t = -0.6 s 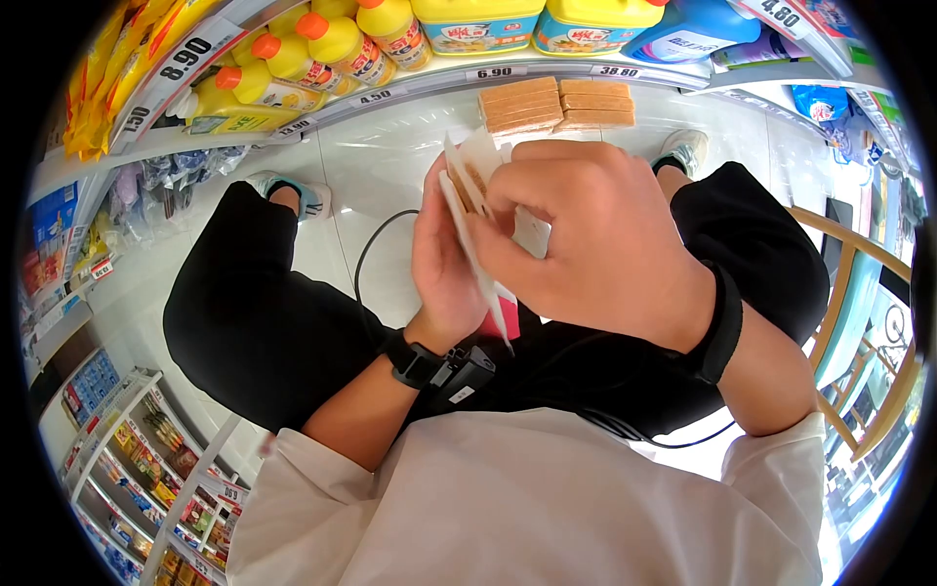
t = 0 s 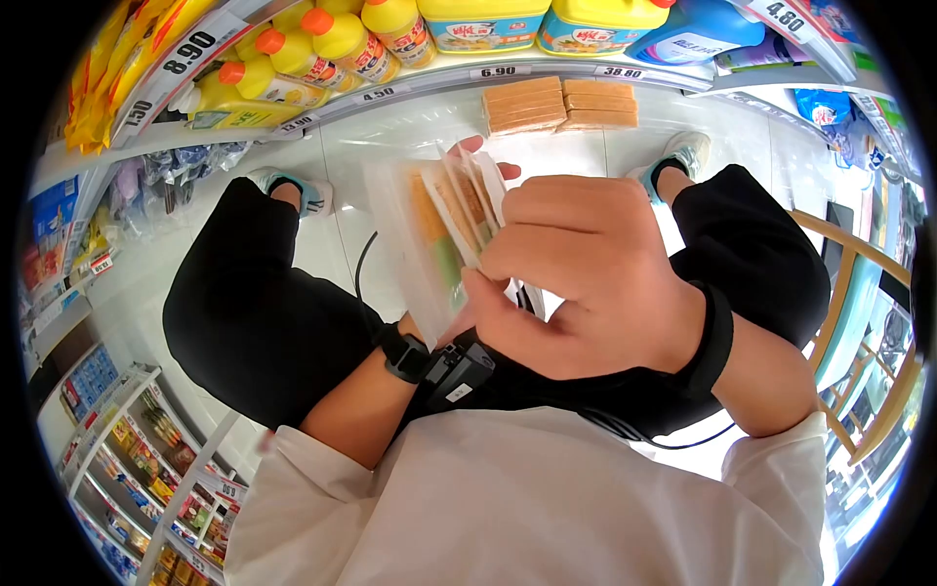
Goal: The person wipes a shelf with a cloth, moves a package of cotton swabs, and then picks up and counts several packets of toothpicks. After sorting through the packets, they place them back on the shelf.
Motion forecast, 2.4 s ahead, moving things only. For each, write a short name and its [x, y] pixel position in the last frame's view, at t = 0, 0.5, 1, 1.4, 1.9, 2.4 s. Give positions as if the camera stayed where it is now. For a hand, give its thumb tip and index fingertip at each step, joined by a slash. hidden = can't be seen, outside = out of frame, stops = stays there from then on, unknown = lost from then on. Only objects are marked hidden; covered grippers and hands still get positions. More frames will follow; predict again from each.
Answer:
left hand: [463, 195]/[480, 144] [487, 207]/[485, 140] [444, 182]/[488, 144] [448, 185]/[485, 147] [414, 191]/[476, 144] [433, 193]/[518, 179]
right hand: [493, 257]/[517, 267] [490, 257]/[516, 264] [504, 260]/[540, 281] [513, 267]/[555, 291] [505, 282]/[511, 83] [478, 315]/[458, 93]

